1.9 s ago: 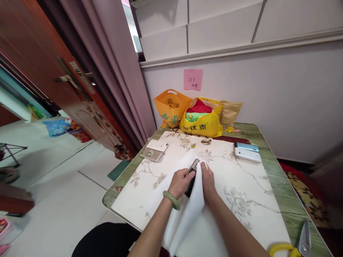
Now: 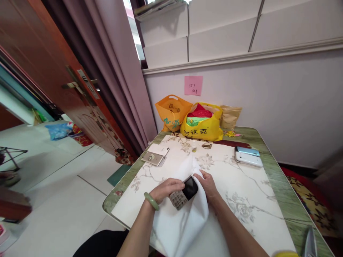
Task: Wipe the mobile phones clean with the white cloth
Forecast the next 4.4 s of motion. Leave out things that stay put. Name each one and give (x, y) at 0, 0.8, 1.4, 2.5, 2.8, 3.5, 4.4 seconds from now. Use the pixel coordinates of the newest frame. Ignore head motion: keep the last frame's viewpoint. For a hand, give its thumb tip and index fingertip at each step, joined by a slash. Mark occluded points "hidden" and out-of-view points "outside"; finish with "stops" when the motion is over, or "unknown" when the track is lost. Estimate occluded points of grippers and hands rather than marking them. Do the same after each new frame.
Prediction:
silver keypad phone: (184, 193) (194, 175) (188, 165) hidden hidden hidden (182, 184)
white cloth: (188, 209) (193, 208) (191, 210) (188, 203) (186, 203) (187, 209) (188, 218)
left hand: (187, 188)/(187, 194) (196, 175)/(193, 185) (185, 164)/(186, 173) unknown
right hand: (194, 174)/(193, 176) (201, 169)/(198, 169) (190, 176)/(191, 176) (176, 191)/(174, 175) (179, 180)/(179, 166) (193, 175)/(194, 166) (194, 176)/(196, 176)

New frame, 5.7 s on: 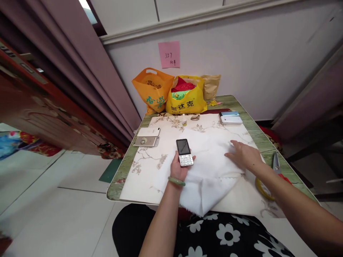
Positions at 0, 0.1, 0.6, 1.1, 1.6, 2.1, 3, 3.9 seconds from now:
silver keypad phone: (184, 153) (184, 152) (186, 154) (187, 156) (189, 158) (187, 155) (185, 150) (183, 148)
white cloth: (204, 168) (204, 168) (197, 175) (194, 177) (195, 175) (194, 179) hidden (196, 179)
left hand: (178, 151)/(183, 147) (178, 151)/(184, 147) (177, 149)/(189, 148) (177, 151)/(185, 147) (184, 150)/(189, 148) (183, 152)/(187, 147) (186, 151)/(190, 152) (179, 150)/(182, 156)
right hand: (226, 152)/(232, 146) (231, 153)/(236, 149) (194, 148)/(191, 150) (179, 165)/(176, 150) (186, 145)/(186, 133) (180, 160)/(175, 148) unknown

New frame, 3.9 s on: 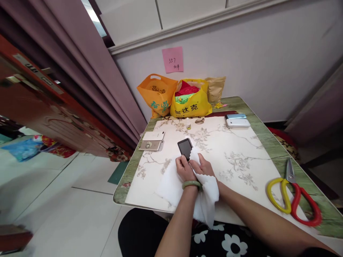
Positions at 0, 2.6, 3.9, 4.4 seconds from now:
silver keypad phone: (187, 153) hidden hidden (181, 159)
white cloth: (200, 186) (194, 186) (195, 190) (196, 193)
right hand: (192, 161)/(193, 161) (181, 160)/(181, 148) (180, 159)/(185, 144) (190, 176)/(190, 158)

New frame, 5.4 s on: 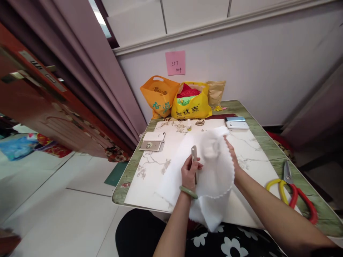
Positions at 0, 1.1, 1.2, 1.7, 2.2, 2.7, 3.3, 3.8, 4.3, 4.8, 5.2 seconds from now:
silver keypad phone: (195, 163) (192, 160) (189, 161) (191, 165) (190, 164) (189, 164) (188, 163) (183, 153) (177, 159) (191, 162) (189, 161)
white cloth: (209, 177) (203, 180) (203, 180) (203, 180) (197, 184) (198, 183) (209, 178) (207, 171) (210, 171) (215, 180) (211, 182)
left hand: (197, 161)/(197, 157) (190, 159)/(189, 155) (187, 158)/(188, 157) (178, 158)/(188, 153) (173, 160)/(187, 159) (181, 158)/(187, 153) (179, 159)/(185, 156) (176, 151)/(181, 148) (168, 156)/(174, 153) (188, 158)/(191, 157) (189, 157)/(186, 155)

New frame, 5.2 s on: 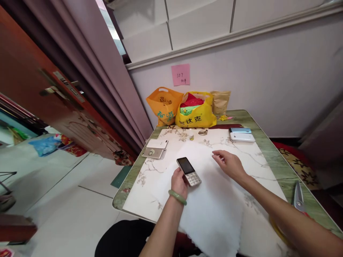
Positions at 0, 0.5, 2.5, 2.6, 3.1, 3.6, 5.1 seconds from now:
silver keypad phone: (189, 172) (193, 179) (195, 167) stops
white cloth: (208, 198) (207, 194) (208, 190) (208, 188) (212, 186) (210, 187) (210, 190)
left hand: (187, 168)/(185, 166) (185, 170)/(186, 171) (158, 193)/(153, 192) (158, 194)/(155, 194) (175, 178)/(177, 176) (187, 184)/(179, 169) (216, 213)/(211, 189)
right hand: (213, 156)/(212, 155) (203, 149)/(203, 148) (246, 157)/(250, 156) (238, 157)/(241, 156) (223, 151)/(227, 154) (238, 156)/(245, 161) (236, 154)/(240, 154)

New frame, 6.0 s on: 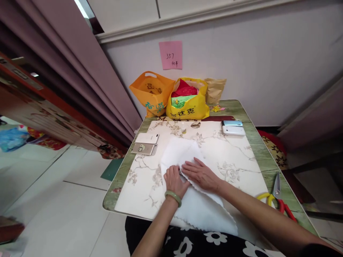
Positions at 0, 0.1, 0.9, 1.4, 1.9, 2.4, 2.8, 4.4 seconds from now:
white cloth: (194, 187) (195, 185) (192, 186) (194, 185) (195, 184) (190, 183) (190, 183) (185, 179)
left hand: (188, 178)/(181, 171) (188, 175)/(181, 171) (188, 176)/(180, 171) (190, 176)/(180, 171) (189, 176)/(179, 167) (180, 171)/(182, 168) (179, 171)/(180, 165) (173, 165)/(175, 170)
right hand: (191, 174)/(183, 167) (189, 170)/(184, 159) (188, 171)/(182, 162) (192, 169)/(185, 160) (197, 158)/(193, 150) (198, 161)/(192, 155) (189, 166)/(183, 154) (182, 172)/(174, 161)

